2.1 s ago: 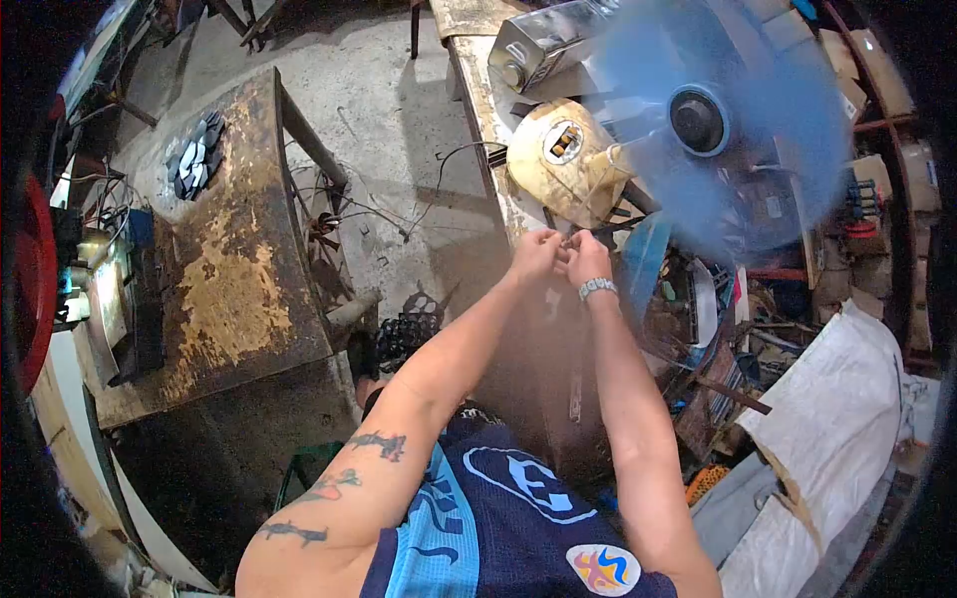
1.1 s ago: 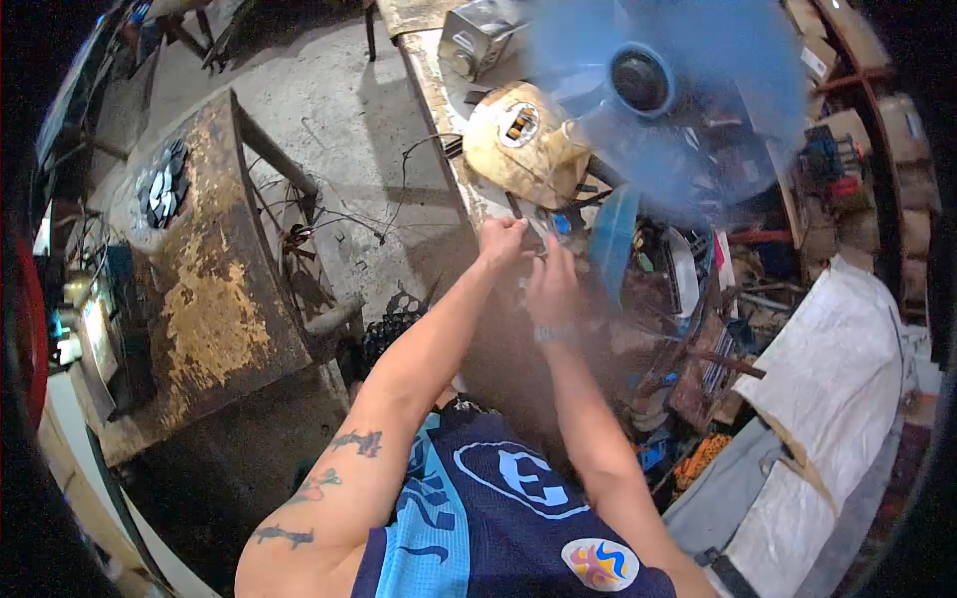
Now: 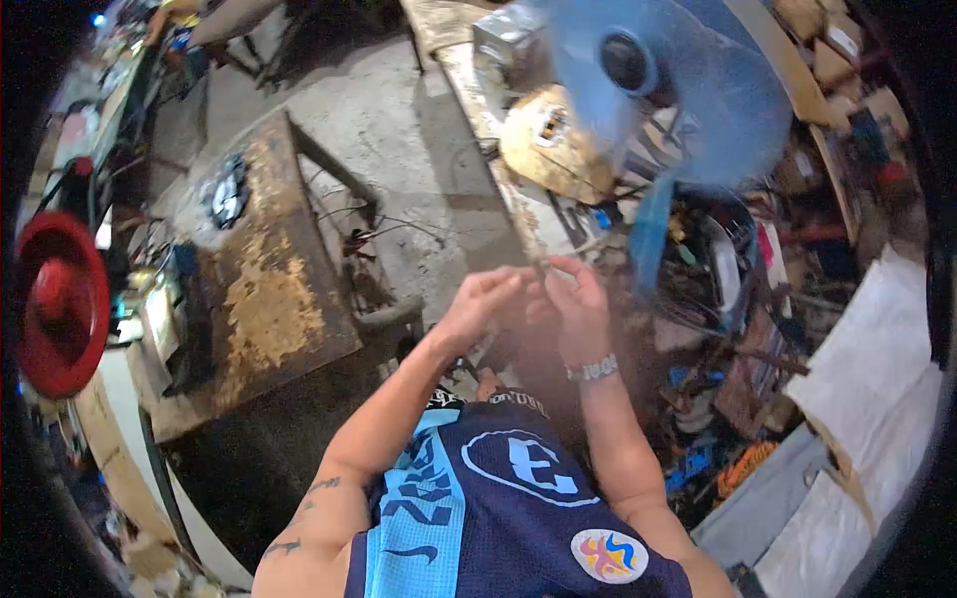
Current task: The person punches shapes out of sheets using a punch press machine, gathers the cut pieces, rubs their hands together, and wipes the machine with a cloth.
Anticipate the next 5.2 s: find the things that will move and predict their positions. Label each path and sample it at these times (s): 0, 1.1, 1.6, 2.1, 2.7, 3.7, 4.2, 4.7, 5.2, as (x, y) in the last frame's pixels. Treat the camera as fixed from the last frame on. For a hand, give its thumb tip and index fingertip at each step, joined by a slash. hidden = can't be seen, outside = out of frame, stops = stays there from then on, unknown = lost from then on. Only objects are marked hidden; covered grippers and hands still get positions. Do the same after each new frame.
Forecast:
rectangular metal can: (510, 40) (510, 40) (513, 23) (524, 24) (531, 32) (536, 33) (530, 26) (525, 43) (525, 43)
left hand: (518, 275)/(537, 277) (331, 257)/(327, 250) (486, 48)/(486, 45) (488, 46)/(485, 42) (488, 47)/(486, 42) (489, 44)/(486, 40) (474, 23)/(474, 17) (294, 206)/(308, 201) (311, 322)/(310, 316)
right hand: (551, 274)/(552, 260) (459, 121)/(475, 119) (497, 65)/(497, 88) (493, 65)/(495, 82) (449, 77)/(463, 87) (477, 91)/(498, 77) (485, 95)/(496, 87) (420, 126)/(428, 101) (420, 283)/(429, 257)

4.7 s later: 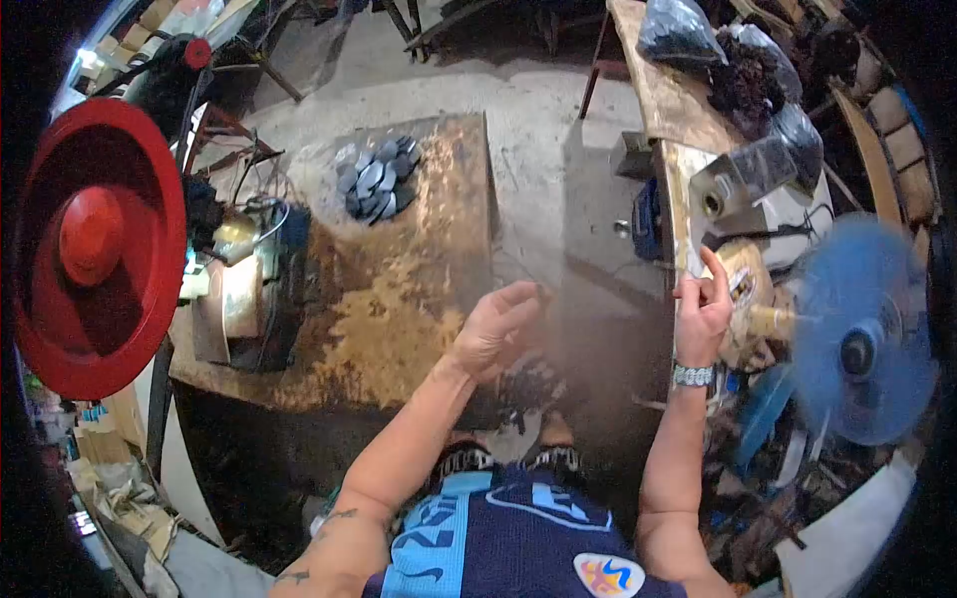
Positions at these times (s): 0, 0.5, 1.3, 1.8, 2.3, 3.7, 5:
round metal cap: (622, 227) (622, 227) (622, 227) (622, 227) (580, 244) (414, 243) (413, 253)
small metal punch die: hidden hidden hidden hidden hidden (315, 426) (383, 314)
left hand: (530, 298)/(541, 294) (466, 402)/(465, 393) (472, 281)/(434, 264) unknown
right hand: (684, 276)/(698, 250) (588, 400)/(605, 377) (579, 250)/(593, 242) unknown

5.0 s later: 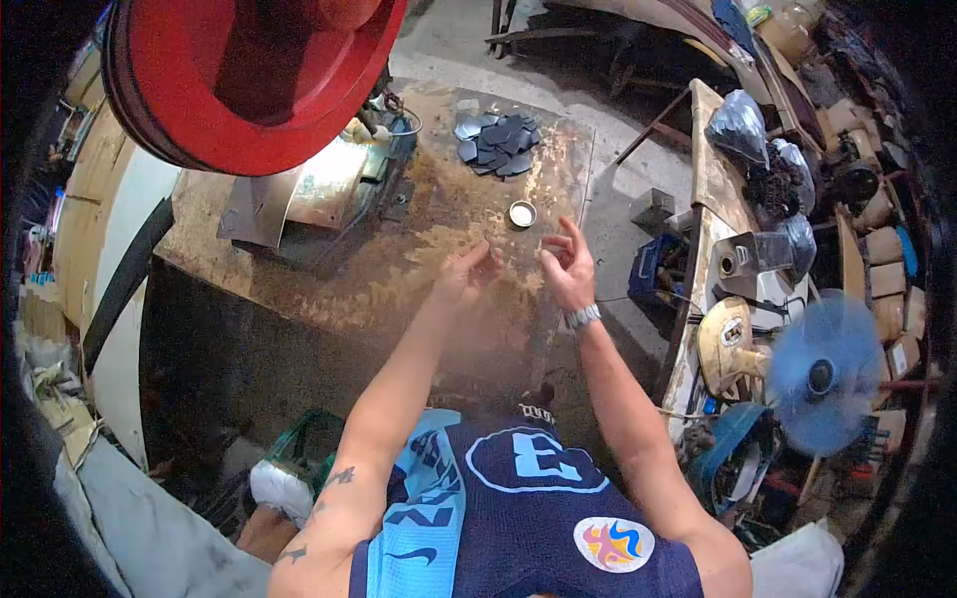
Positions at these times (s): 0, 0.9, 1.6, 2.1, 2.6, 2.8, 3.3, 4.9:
small metal punch die: (490, 254) (467, 339) (448, 339) (335, 341) (248, 405) (231, 362) (185, 275) (196, 228)
left hand: (480, 245)/(489, 243) (444, 330)/(469, 334) (429, 331)/(444, 334) (317, 327)/(331, 324) (233, 401)/(241, 394) (218, 367)/(229, 359) (177, 267)/(187, 263) (191, 231)/(195, 226)
right hand: (546, 255)/(566, 215) (503, 390)/(471, 361) (480, 392)/(442, 364) (368, 398)/(333, 370) (363, 337)/(355, 298) (346, 355)/(346, 312) (160, 302)/(153, 265) (370, 173)/(386, 159)

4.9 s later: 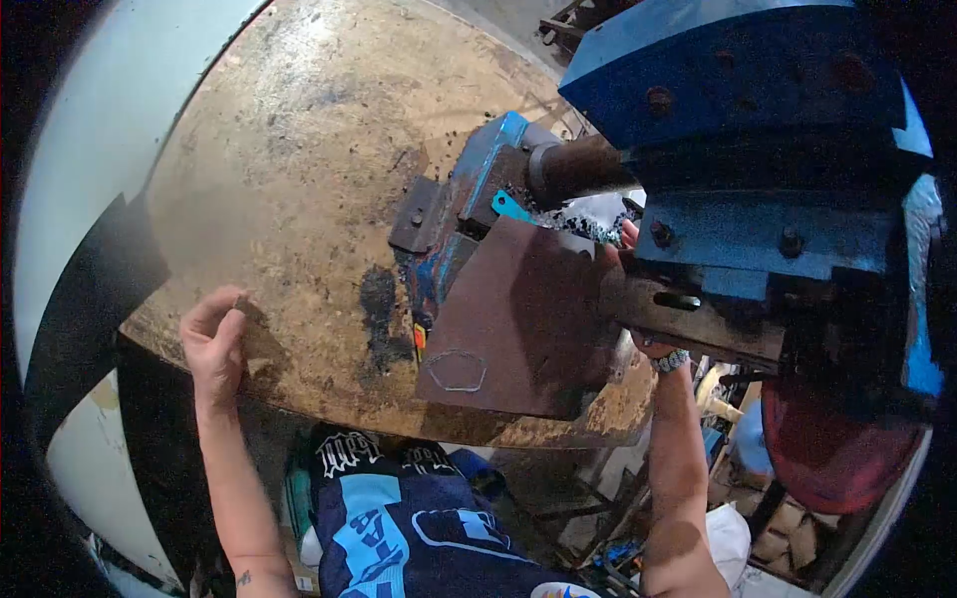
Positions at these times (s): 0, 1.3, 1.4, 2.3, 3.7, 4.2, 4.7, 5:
small metal punch die: (242, 303) (244, 306) (245, 307) (245, 308) (246, 311) (247, 310) (253, 323) (265, 327)
left hand: (236, 315)/(235, 297) (242, 317)/(242, 303) (243, 319)/(242, 303) (242, 321)/(240, 303) (246, 322)/(245, 311) (248, 326)/(247, 310) (244, 326)/(245, 312) (252, 320)/(257, 308)
right hand: (609, 290)/(618, 271) (622, 297)/(626, 277) (621, 295)/(626, 275) (610, 256)/(610, 234) (617, 258)/(615, 233) (636, 291)/(636, 263) (607, 422)/(624, 380) (501, 305)/(580, 283)

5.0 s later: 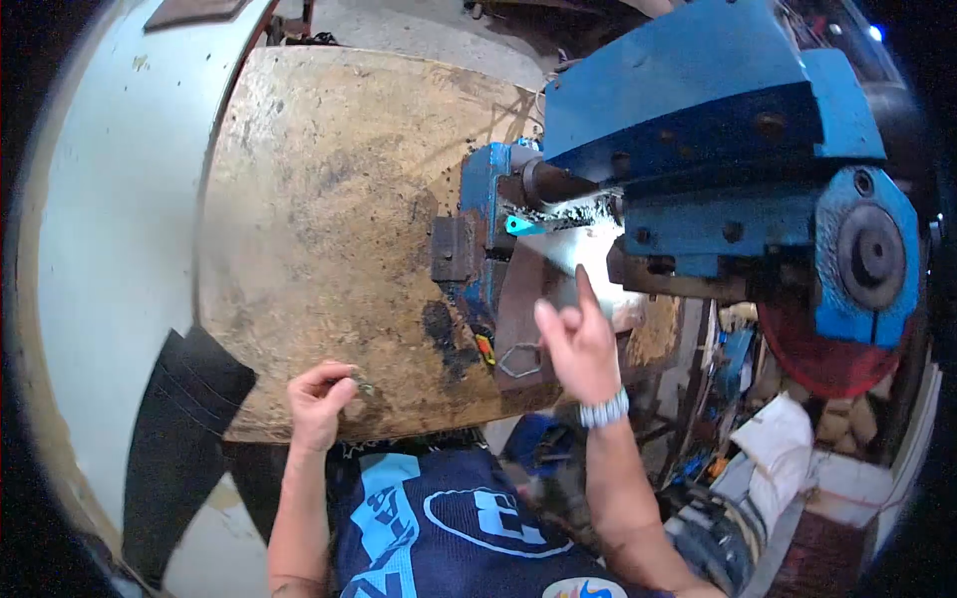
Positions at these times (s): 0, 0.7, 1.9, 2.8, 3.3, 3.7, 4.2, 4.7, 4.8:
small metal punch die: (362, 384) (362, 387) (362, 390) (401, 444) (480, 473) (538, 464) (554, 460) (625, 433) (653, 419)
left hand: (350, 383)/(348, 372) (355, 391)/(357, 379) (353, 392)/(355, 382) (400, 450)/(393, 436) (472, 483)/(461, 467) (533, 477)/(531, 457) (553, 471)/(550, 449) (620, 437)/(618, 426) (635, 416)/(636, 407)
right hand: (541, 311)/(590, 271) (544, 213)/(605, 241) (518, 279)/(568, 277) (618, 270)/(612, 244) (640, 278)/(634, 258) (587, 510)/(594, 481) (583, 520)/(595, 484) (656, 456)/(682, 419) (662, 437)/(686, 400)

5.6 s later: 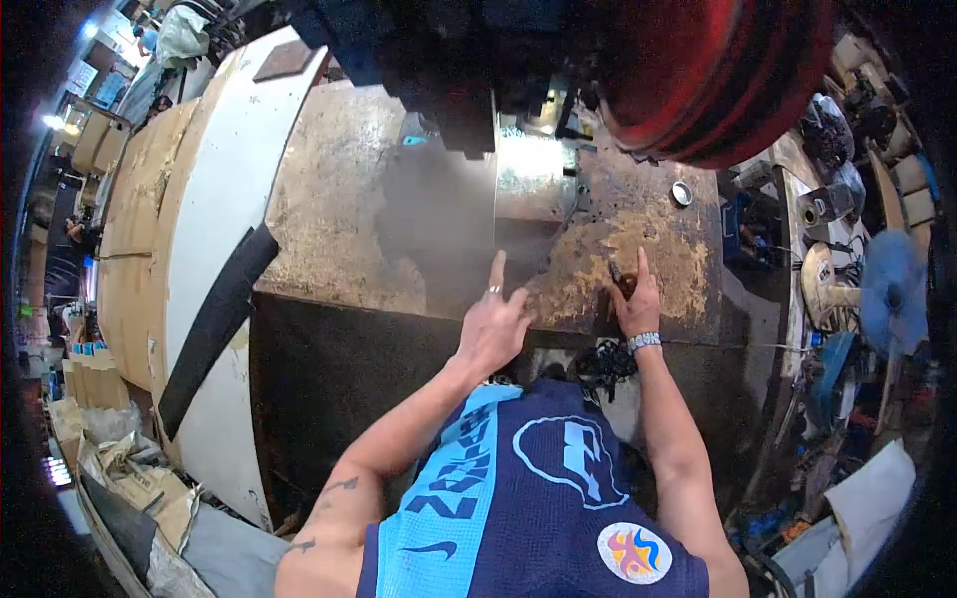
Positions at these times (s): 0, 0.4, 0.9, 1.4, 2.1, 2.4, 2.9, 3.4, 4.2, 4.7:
round metal cap: (682, 193) (682, 193) (682, 193) (728, 237) (793, 262) (794, 225) (809, 214) stops
left hand: (525, 318)/(523, 303) (535, 298)/(533, 281) (613, 358)/(617, 327) (689, 224)/(700, 234) (786, 250)/(783, 258) (796, 228)/(788, 223) (811, 223)/(804, 211) (808, 220)/(803, 188) (808, 212)/(810, 191) (800, 247)/(793, 233)
right hand: (618, 289)/(643, 249) (645, 281)/(679, 240) (676, 212)/(713, 185) (718, 238)/(750, 210) (791, 273)/(817, 256) (819, 238)/(829, 233) (831, 214)/(838, 206) (831, 217)/(841, 204) (828, 213)/(841, 201) (829, 199)/(846, 195)

